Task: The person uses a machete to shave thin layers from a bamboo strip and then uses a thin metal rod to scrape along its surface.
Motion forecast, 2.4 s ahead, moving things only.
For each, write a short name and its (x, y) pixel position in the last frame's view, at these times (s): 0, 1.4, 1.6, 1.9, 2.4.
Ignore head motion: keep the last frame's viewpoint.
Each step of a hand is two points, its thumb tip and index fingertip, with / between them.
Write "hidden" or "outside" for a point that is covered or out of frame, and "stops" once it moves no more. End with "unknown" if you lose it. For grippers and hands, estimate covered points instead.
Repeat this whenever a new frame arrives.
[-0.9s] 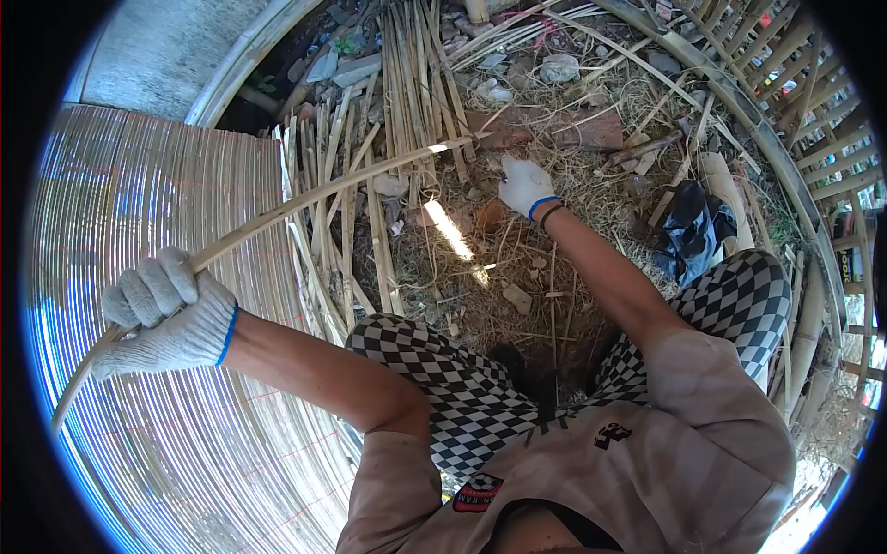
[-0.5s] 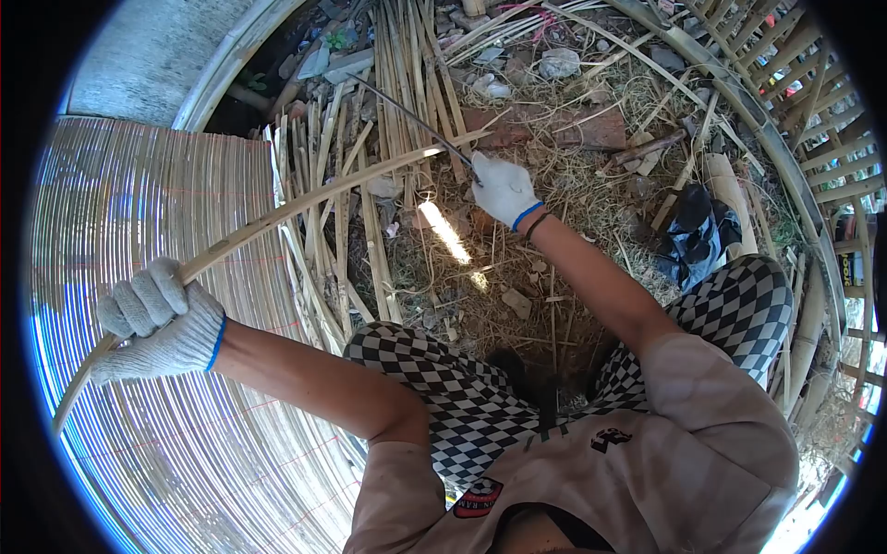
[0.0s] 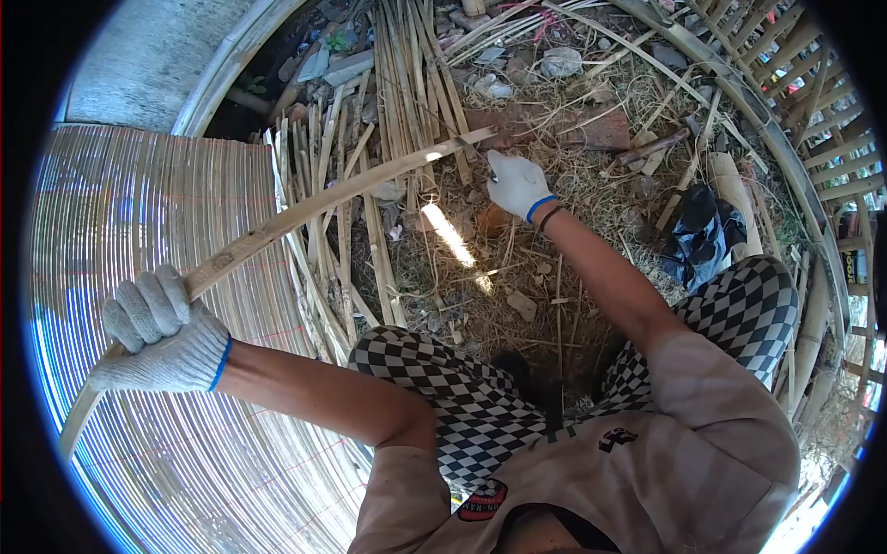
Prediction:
long bamboo strip: (270, 230) (251, 233) (250, 236) (254, 228) (249, 239)
dark metal machete: (455, 138) (435, 126) (451, 117) (486, 132) (469, 110)
left hand: (91, 385)/(139, 349) (111, 384)/(147, 342) (109, 383)/(146, 341) (115, 386)/(150, 339) (121, 411)/(148, 339)

